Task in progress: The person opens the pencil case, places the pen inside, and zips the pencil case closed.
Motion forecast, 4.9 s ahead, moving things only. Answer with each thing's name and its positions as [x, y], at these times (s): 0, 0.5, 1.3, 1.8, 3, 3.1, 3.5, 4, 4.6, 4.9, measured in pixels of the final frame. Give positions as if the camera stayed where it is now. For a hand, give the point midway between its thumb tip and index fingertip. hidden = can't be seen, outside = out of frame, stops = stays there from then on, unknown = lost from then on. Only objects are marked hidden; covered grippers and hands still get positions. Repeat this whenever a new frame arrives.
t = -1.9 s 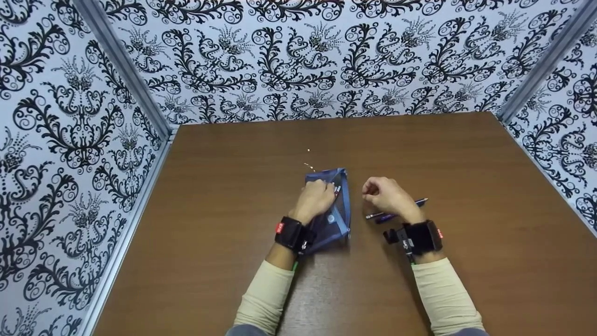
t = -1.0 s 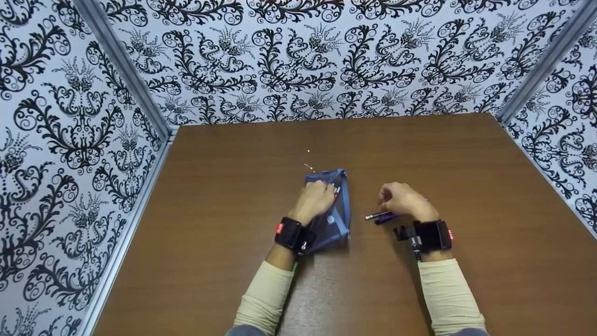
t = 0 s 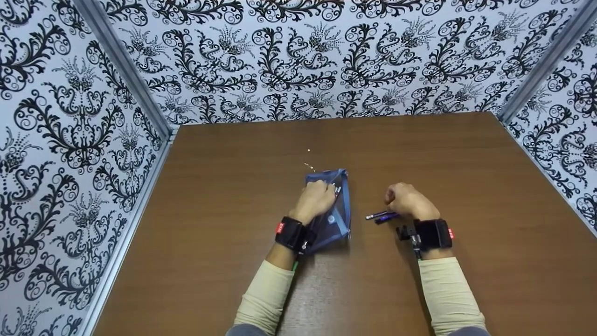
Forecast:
dark pencil with eraser: [388, 212] [388, 212] [387, 207] [386, 205] [383, 199] [383, 199] [383, 198] [384, 196] stops
right hand: [390, 208] [390, 209] [391, 209] [388, 210] [383, 205] [384, 204] [385, 203] [385, 201] stops

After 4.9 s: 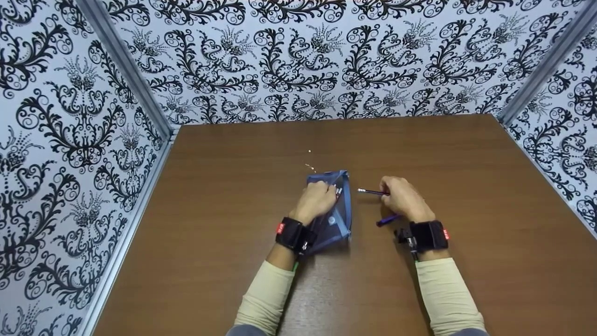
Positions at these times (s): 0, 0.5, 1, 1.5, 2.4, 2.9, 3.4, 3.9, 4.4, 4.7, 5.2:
dark pencil with eraser: [385, 193] [385, 192] [385, 191] [385, 189] [385, 188] [385, 187] [385, 185] [382, 184] [379, 181] stops
right hand: [385, 198] [384, 195] [383, 195] [384, 193] [385, 192] [386, 191] [384, 189] [380, 185] [379, 183] [380, 181] [382, 175]

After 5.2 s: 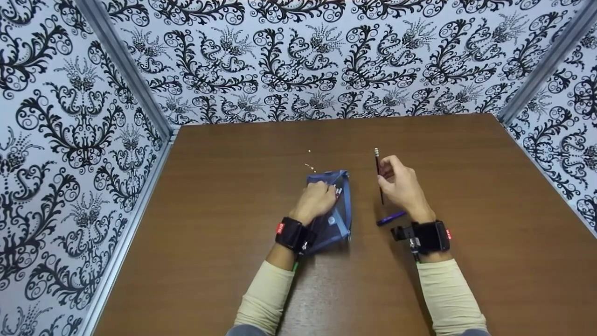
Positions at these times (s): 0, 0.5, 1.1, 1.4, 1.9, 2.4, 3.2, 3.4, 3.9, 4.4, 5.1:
dark pencil with eraser: [380, 176] [380, 174] [382, 172] [380, 172] [376, 172] [372, 174] [365, 176] [364, 177] [361, 180] [356, 182] [351, 185]
right hand: [382, 174] [383, 171] [385, 167] [385, 167] [383, 165] [380, 166] [373, 170] [372, 170] [367, 174] [360, 180] [355, 183]

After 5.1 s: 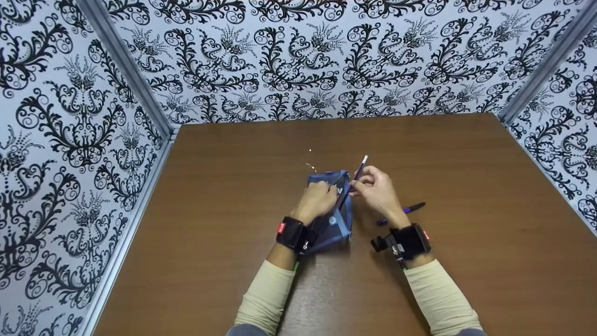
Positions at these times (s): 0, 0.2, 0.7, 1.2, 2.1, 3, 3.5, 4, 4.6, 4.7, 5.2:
left hand: [335, 195] [335, 195] [336, 194] [335, 195] [333, 194] [324, 190] stops
right hand: [355, 183] [354, 183] [352, 186] [353, 187] [347, 195] [372, 193] [393, 206] [401, 211] [400, 220] stops

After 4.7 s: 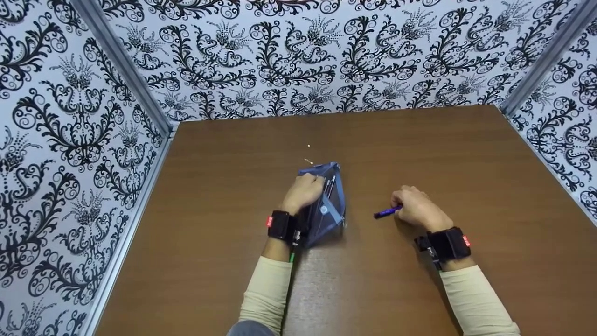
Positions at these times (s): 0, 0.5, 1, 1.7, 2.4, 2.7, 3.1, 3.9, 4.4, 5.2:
blue and black pen: [397, 208] [395, 207] [390, 196] [378, 185] [365, 174] [363, 174] [357, 175] [347, 181] [341, 186] hidden
right hand: [399, 215] [398, 212] [392, 202] [380, 183] [369, 173] [367, 173] [362, 174] [351, 181] [345, 187] [339, 193]

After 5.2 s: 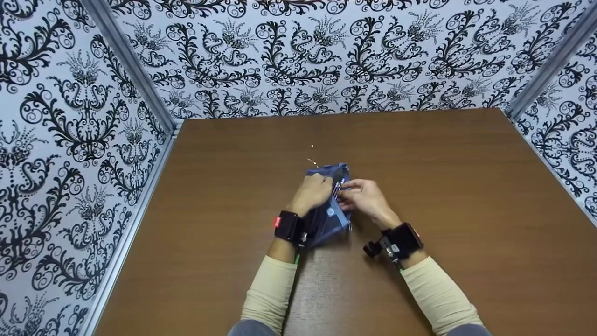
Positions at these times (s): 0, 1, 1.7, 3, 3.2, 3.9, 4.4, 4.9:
blue translucent pencil case: [328, 205] [324, 196] [321, 187] [329, 177] stops
left hand: [330, 186] [321, 177] [313, 175] [374, 185] [378, 184] [370, 175] [366, 174] [359, 171]
right hand: [342, 194] [343, 234] [345, 204] [373, 192] [372, 192] [368, 188] [366, 187] [371, 187]

